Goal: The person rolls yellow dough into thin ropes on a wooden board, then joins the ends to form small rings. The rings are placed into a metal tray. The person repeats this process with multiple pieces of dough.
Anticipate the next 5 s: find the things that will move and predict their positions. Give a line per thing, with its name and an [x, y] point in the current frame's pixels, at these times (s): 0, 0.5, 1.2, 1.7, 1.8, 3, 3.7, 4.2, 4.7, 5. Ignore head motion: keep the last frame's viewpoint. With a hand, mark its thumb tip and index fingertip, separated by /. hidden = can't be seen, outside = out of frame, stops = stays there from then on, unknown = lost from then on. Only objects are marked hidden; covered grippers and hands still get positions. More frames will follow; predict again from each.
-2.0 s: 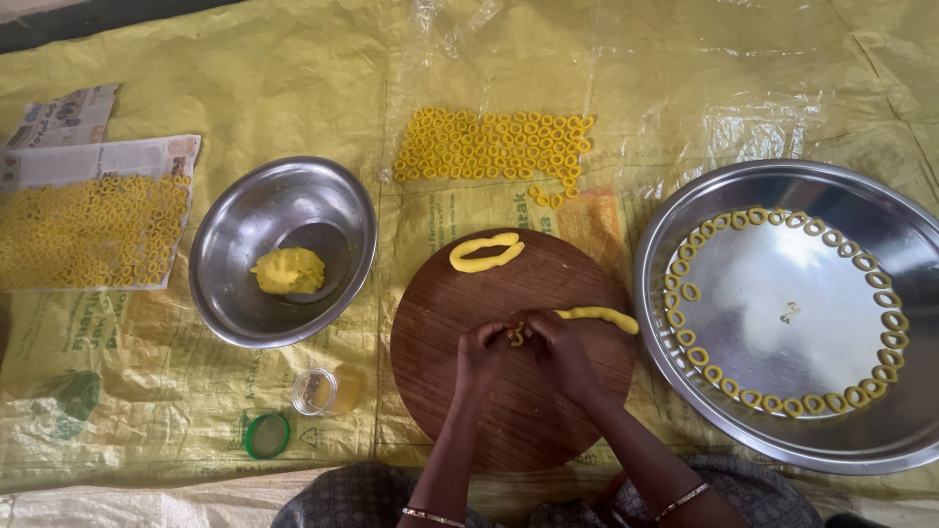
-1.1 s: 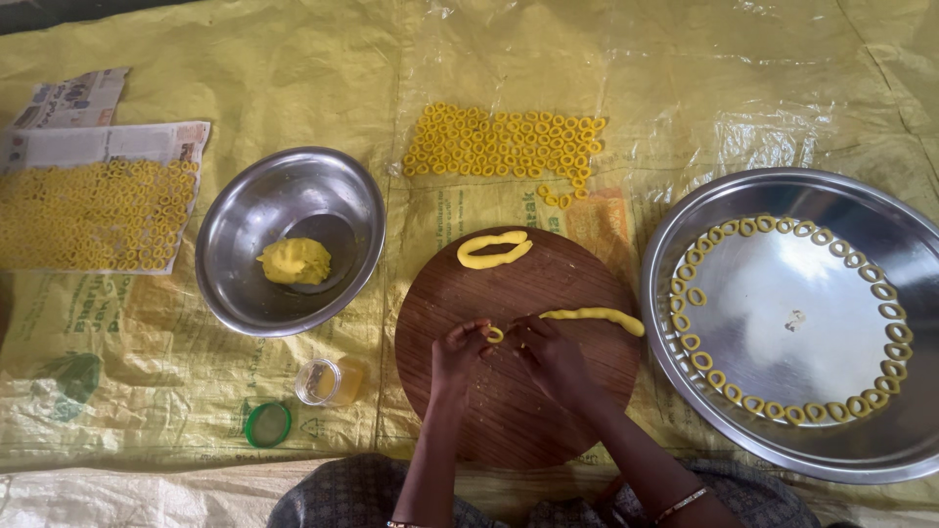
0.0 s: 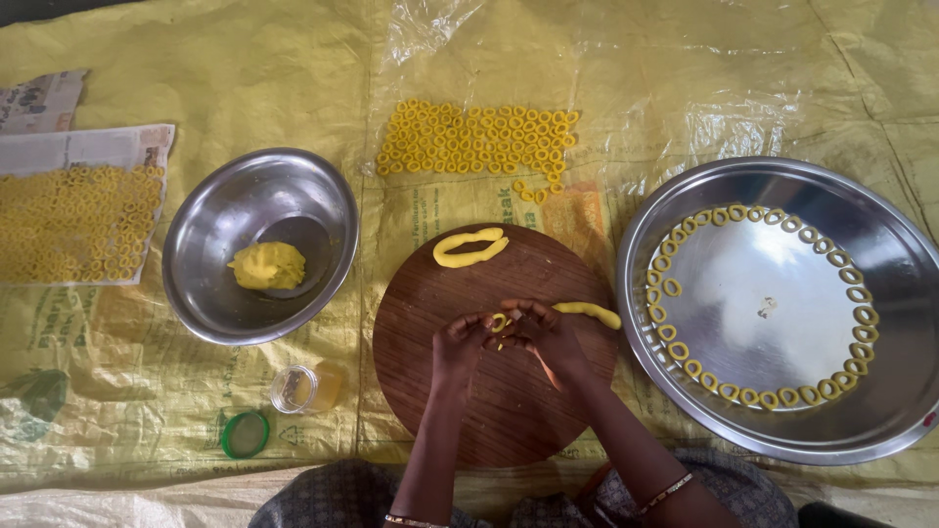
yellow dough rope: [572, 308] [572, 308] [572, 308] [572, 308] [572, 308] [545, 315] [544, 301] [491, 343] [483, 351] [478, 348]
small yellow dough ring: [497, 323] [499, 319] [673, 284] [673, 306] stops
left hand: [491, 321]/[494, 317] [491, 318]/[492, 313] [559, 363]/[547, 366] [545, 412]/[540, 390] [543, 411]/[539, 392] [549, 404]/[539, 389] [501, 333]/[498, 323] [446, 345]/[448, 337] [433, 376]/[414, 338] [432, 401]/[404, 347]
right hand: [515, 314]/[503, 309] [511, 317]/[501, 317] [679, 289]/[681, 280] [682, 304]/[684, 300] [683, 304]/[684, 300] [567, 309]/[562, 298] [567, 311]/[565, 292] [530, 341]/[522, 324] [487, 372]/[481, 333] [461, 389]/[463, 341]

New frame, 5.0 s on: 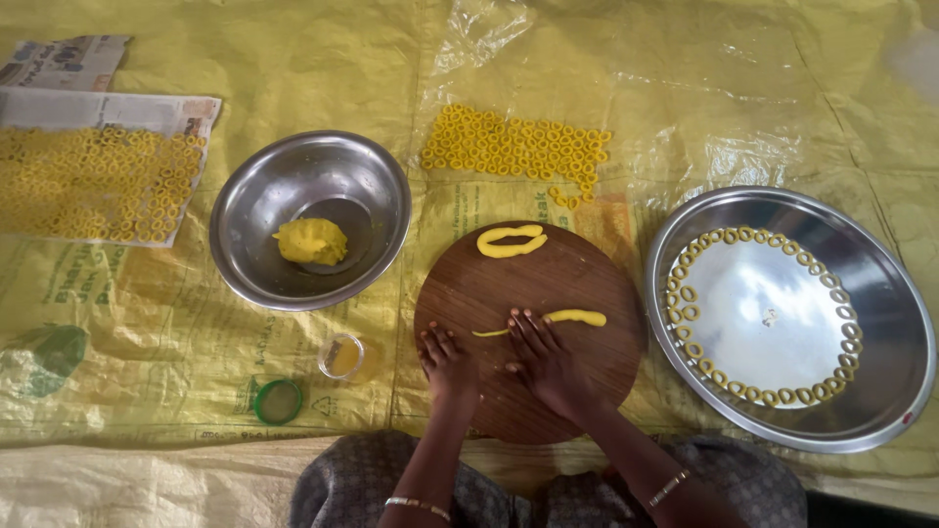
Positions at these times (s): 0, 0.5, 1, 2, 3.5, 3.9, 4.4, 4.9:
yellow dough rope: [546, 318] [548, 327] [550, 326] [550, 317] [559, 328] [558, 325] [561, 331] [558, 310]
right hand: [508, 365]/[512, 321] [511, 372]/[517, 329] [513, 363]/[519, 320] [518, 348]/[527, 307] [531, 370]/[544, 325] [534, 365]/[546, 318] [540, 365]/[551, 321] [535, 340]/[547, 299]

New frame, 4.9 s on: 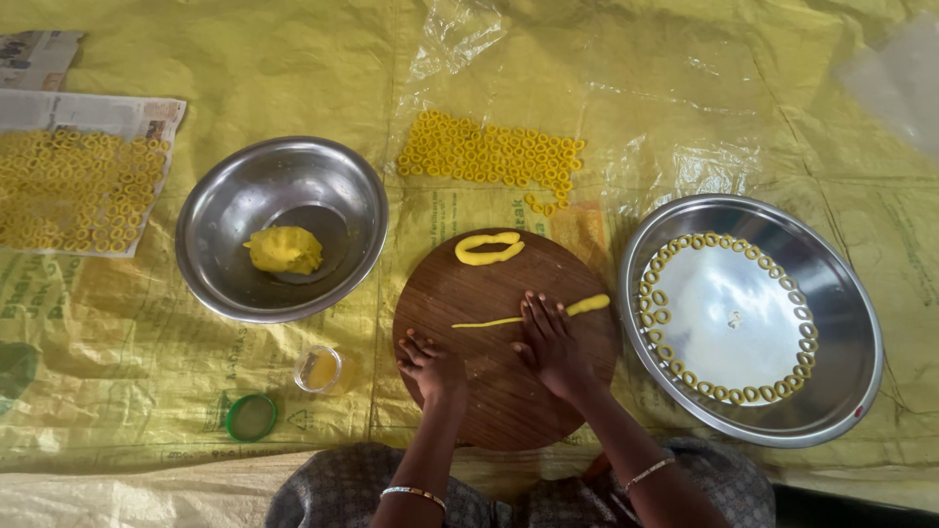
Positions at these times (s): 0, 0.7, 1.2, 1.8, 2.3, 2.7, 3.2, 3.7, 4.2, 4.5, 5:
yellow dough rope: [537, 315] [542, 328] [541, 322] [541, 320] [544, 325] [554, 324] [561, 325] [572, 323] stops
left hand: [447, 384]/[425, 335] [455, 370]/[423, 331] [450, 378]/[426, 336] [448, 379]/[426, 335] [442, 375]/[429, 344] [463, 340]/[468, 322] [487, 328]/[486, 324] [494, 316]/[499, 324] [498, 321]/[499, 318] [505, 321]/[505, 320] [512, 325]/[511, 323]
right hand: [516, 346]/[526, 305] [523, 365]/[536, 319] [525, 352]/[539, 310] [527, 344]/[543, 301] [573, 321]/[568, 298] [520, 358]/[509, 351] [516, 350]/[508, 339] [518, 341]/[512, 337] [527, 336]/[521, 322] stops

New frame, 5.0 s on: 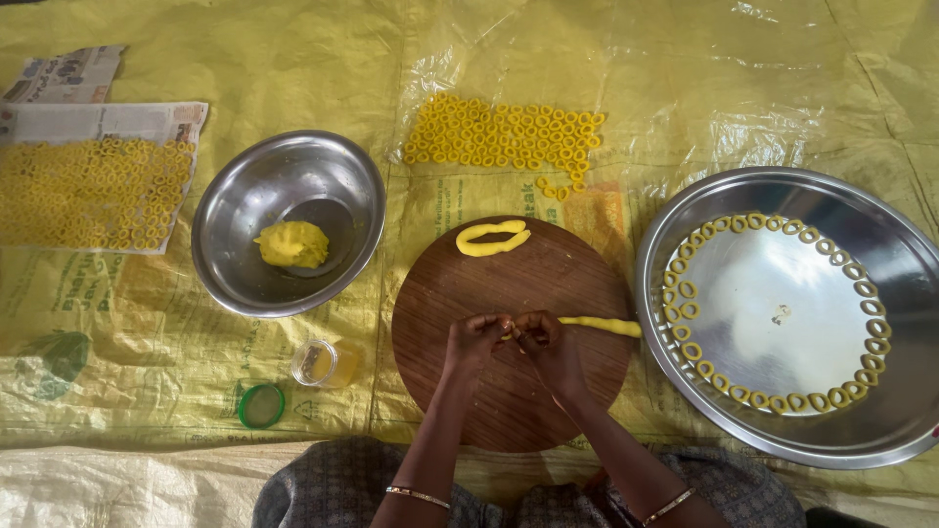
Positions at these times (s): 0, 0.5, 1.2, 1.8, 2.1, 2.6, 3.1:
small yellow dough ring: [509, 330] [507, 331] [475, 336] [476, 333] [477, 336] [482, 332] [475, 329]
left hand: [508, 322]/[509, 319] [505, 330]/[504, 324] [474, 333]/[477, 322] [474, 326]/[477, 317] [464, 342]/[480, 321] [469, 346]/[482, 317] [522, 334]/[526, 309]
right hand: [515, 332]/[515, 325] [523, 335]/[517, 313] [506, 348]/[497, 332] [536, 318]/[528, 308] [540, 318]/[529, 308] [580, 321]/[573, 314] [563, 341]/[555, 332]

